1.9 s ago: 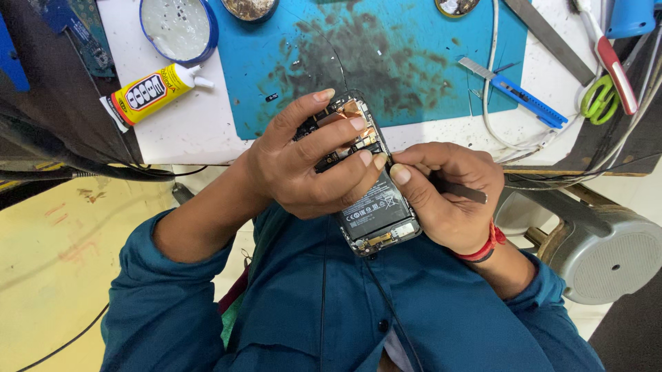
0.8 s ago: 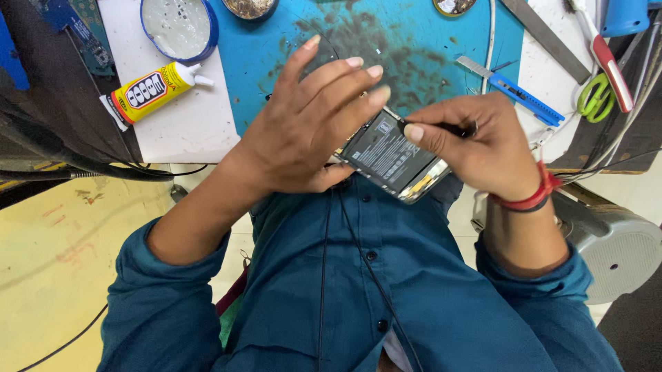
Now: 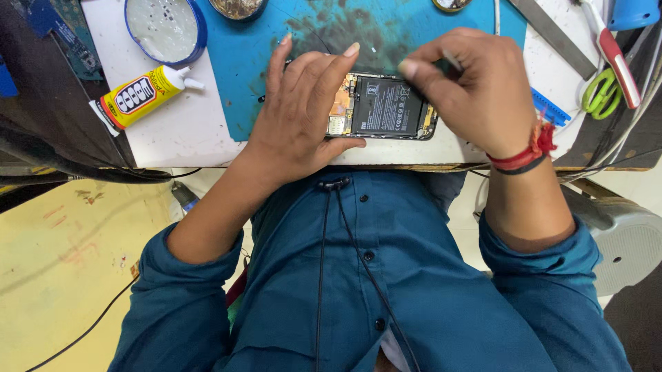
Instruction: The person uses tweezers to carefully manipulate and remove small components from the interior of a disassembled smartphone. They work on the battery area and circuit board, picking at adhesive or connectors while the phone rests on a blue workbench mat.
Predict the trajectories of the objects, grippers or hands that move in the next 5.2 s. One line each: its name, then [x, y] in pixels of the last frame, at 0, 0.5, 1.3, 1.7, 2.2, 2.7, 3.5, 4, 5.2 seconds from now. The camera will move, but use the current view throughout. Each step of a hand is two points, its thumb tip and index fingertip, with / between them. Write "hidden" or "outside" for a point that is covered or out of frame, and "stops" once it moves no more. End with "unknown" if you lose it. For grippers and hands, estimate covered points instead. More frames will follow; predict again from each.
opened smartphone: [364, 104] [373, 104] [377, 109] stops
metal tweezers: [451, 62] [530, 106] [448, 82] stops
left hand: [364, 150]/[351, 51] [375, 145]/[365, 46] [385, 158]/[363, 94] [381, 151]/[361, 93] [381, 146]/[360, 91] stops
right hand: [415, 66]/[418, 62] [529, 86]/[489, 57] [407, 72]/[409, 62] [406, 70]/[407, 66] [406, 72]/[408, 78] [406, 72]/[409, 81] [403, 72]/[405, 81] [404, 71]/[407, 73] [404, 74]/[408, 76]

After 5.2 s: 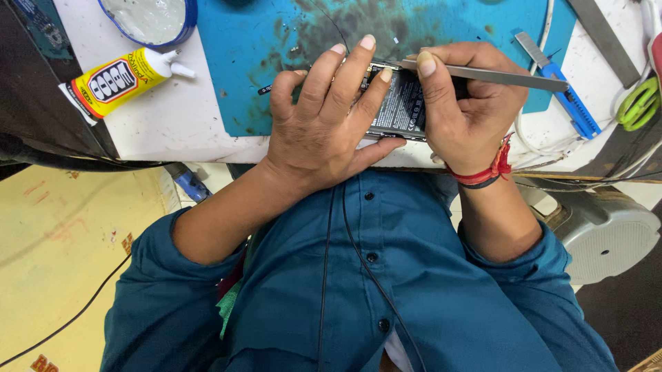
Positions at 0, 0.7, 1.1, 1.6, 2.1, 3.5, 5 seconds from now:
opened smartphone: [388, 99] [388, 97] [391, 95] [385, 85] [344, 129] [355, 147] [354, 145]
metal tweezers: [479, 73] [537, 67] [459, 84] [448, 111] [440, 158] [442, 191] [441, 192]
left hand: [397, 139]/[375, 75] [389, 140]/[375, 77] [379, 132]/[375, 80] [327, 130]/[273, 63] [368, 129]/[365, 105] [390, 154]/[388, 133] [388, 151]/[386, 133]
right hand: [428, 60]/[431, 61] [505, 49]/[493, 48] [429, 142]/[464, 61] [395, 142]/[450, 98] [400, 162]/[414, 143] [400, 162]/[412, 157] [398, 157]/[409, 153]

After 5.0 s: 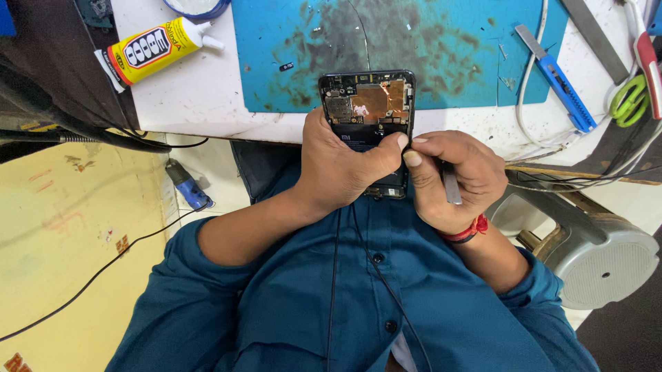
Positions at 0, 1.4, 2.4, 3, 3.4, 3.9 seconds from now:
opened smartphone: [367, 134] [402, 89] [402, 84] stops
metal tweezers: [450, 182] [458, 60] [482, 79] [490, 74] [491, 82] [495, 68]
left hand: [401, 140]/[400, 122] [387, 153]/[393, 67] [401, 136]/[404, 58] stops
right hand: [409, 148]/[420, 144] [430, 82]/[452, 54] [447, 66]/[462, 47] [461, 55]/[463, 46] [450, 54]/[451, 41] [443, 43]/[443, 45]

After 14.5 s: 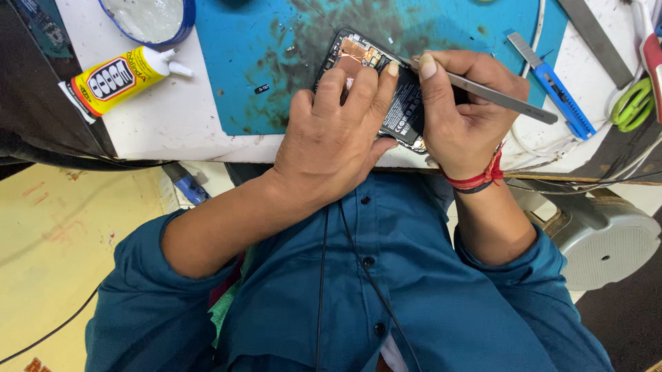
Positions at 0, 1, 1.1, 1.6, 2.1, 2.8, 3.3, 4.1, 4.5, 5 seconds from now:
metal tweezers: [478, 90] [479, 90] [479, 89] [489, 86] [490, 78] [427, 98] [338, 92] [340, 88] [348, 69] [364, 42]
left hand: [392, 145]/[390, 66] [394, 144]/[391, 66] [394, 144]/[391, 66] [394, 145]/[392, 67] [287, 79]/[277, 57] [272, 66]/[264, 30] [270, 68]/[263, 34] [274, 69]/[267, 35] [275, 74]/[265, 40] [280, 80]/[272, 47]
right hand: [428, 59]/[429, 65] [428, 59]/[430, 63] [427, 58]/[429, 63] [439, 55]/[440, 54] [448, 53]/[466, 38] [373, 83]/[390, 63] [298, 85]/[301, 66] [303, 76]/[303, 61] [311, 69]/[322, 46] [310, 49]/[324, 30]

